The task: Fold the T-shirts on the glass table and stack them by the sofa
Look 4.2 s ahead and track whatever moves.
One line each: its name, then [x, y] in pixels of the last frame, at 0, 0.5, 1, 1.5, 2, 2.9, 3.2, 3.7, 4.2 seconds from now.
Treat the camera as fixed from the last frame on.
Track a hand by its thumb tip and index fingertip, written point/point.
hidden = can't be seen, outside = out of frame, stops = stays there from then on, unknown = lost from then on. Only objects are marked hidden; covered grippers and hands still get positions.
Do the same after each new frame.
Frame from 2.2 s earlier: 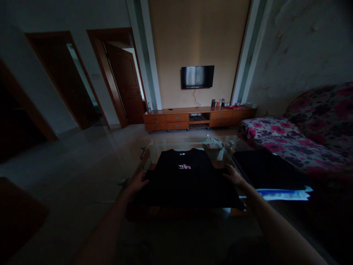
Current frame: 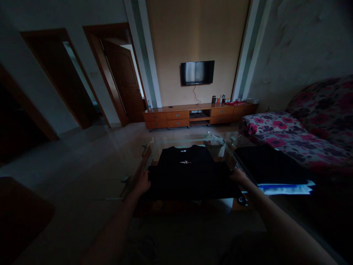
left hand: [147, 181]/[150, 173] [171, 182]/[168, 173] [184, 180]/[183, 171] [184, 184]/[180, 172] [165, 180]/[159, 171] [188, 175]/[184, 164] [168, 170]/[164, 163] [160, 172]/[156, 165] [159, 175]/[154, 168]
right hand: [231, 177]/[230, 177] [212, 180]/[213, 171] [194, 174]/[197, 166] [192, 181]/[197, 170] [218, 180]/[223, 170] [187, 170]/[189, 163] [207, 167]/[211, 160] [217, 168]/[221, 161] [217, 170]/[221, 163]

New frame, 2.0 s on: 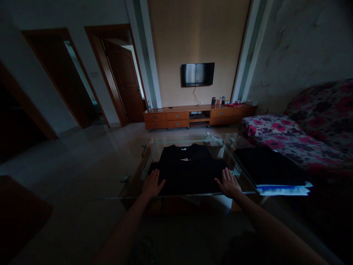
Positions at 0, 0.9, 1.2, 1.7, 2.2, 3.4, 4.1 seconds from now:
left hand: [164, 180]/[158, 171] [187, 176]/[184, 165] [167, 170]/[163, 163] [160, 172]/[155, 165] [158, 175]/[154, 168] [171, 182]/[169, 172] [161, 172]/[158, 169]
right hand: [217, 180]/[222, 171] [186, 170]/[189, 164] [206, 167]/[210, 161] [216, 169]/[220, 162] [217, 171]/[220, 164] [209, 176]/[209, 168] [218, 168]/[221, 162]

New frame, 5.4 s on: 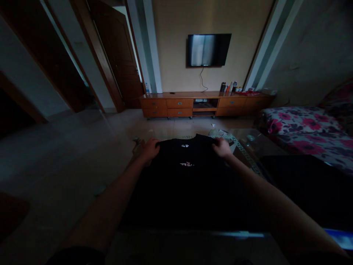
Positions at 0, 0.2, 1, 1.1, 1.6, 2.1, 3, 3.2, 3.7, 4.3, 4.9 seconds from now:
black T-shirt with white print: [189, 183] [190, 183] [191, 192] stops
left hand: [158, 146]/[161, 143] [151, 150]/[155, 147] [140, 198]/[150, 192] [142, 198]/[149, 194] [179, 181]/[177, 165] [178, 178]/[177, 168] [183, 180]/[182, 167] [174, 178]/[172, 165] [164, 178]/[157, 165] [167, 183]/[169, 170] [174, 193]/[177, 178]

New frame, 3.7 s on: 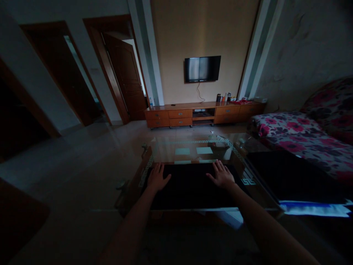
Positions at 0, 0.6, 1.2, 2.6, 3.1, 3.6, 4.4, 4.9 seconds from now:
left hand: [170, 175]/[164, 165] [173, 177]/[174, 168] [178, 185]/[180, 174] [162, 182]/[154, 173] [172, 190]/[162, 174] [158, 178]/[148, 178] [158, 179]/[155, 171] [159, 184]/[158, 182]
right hand: [207, 174]/[214, 163] [204, 174]/[209, 163] [198, 181]/[202, 169] [217, 177]/[223, 170] [207, 183]/[220, 171] [212, 179]/[222, 170] [211, 184]/[209, 178] [200, 192]/[194, 183]

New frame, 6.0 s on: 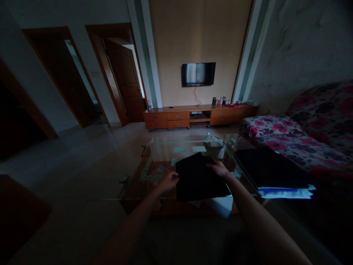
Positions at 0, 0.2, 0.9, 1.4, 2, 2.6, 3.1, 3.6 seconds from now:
black T-shirt with white print: [200, 178] [202, 179] [204, 179] [204, 180] [205, 187] [197, 188] [191, 194] [192, 195]
left hand: [178, 179]/[179, 175] [181, 182]/[183, 174] [184, 184]/[187, 175] [186, 184]/[184, 173] [186, 195]/[185, 177] [186, 178]/[179, 159] [188, 183]/[187, 176] [188, 180]/[187, 172]
right hand: [207, 166]/[206, 166] [210, 167]/[209, 165] [214, 167]/[213, 164] [216, 171]/[214, 168] [209, 171]/[211, 171] [200, 177]/[196, 167] [194, 183]/[190, 173] [192, 179]/[191, 175]

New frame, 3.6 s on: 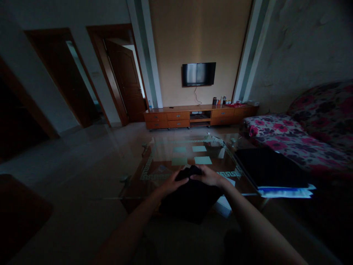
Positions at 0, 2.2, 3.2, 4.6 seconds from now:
black T-shirt with white print: [191, 194] [189, 178] [188, 181] [189, 173]
left hand: [187, 179]/[187, 172] [169, 192]/[177, 185] [182, 167]/[175, 159] [181, 172]/[177, 163]
right hand: [191, 178]/[191, 175] [207, 195]/[207, 193] [190, 167]/[194, 158] [188, 170]/[193, 164]

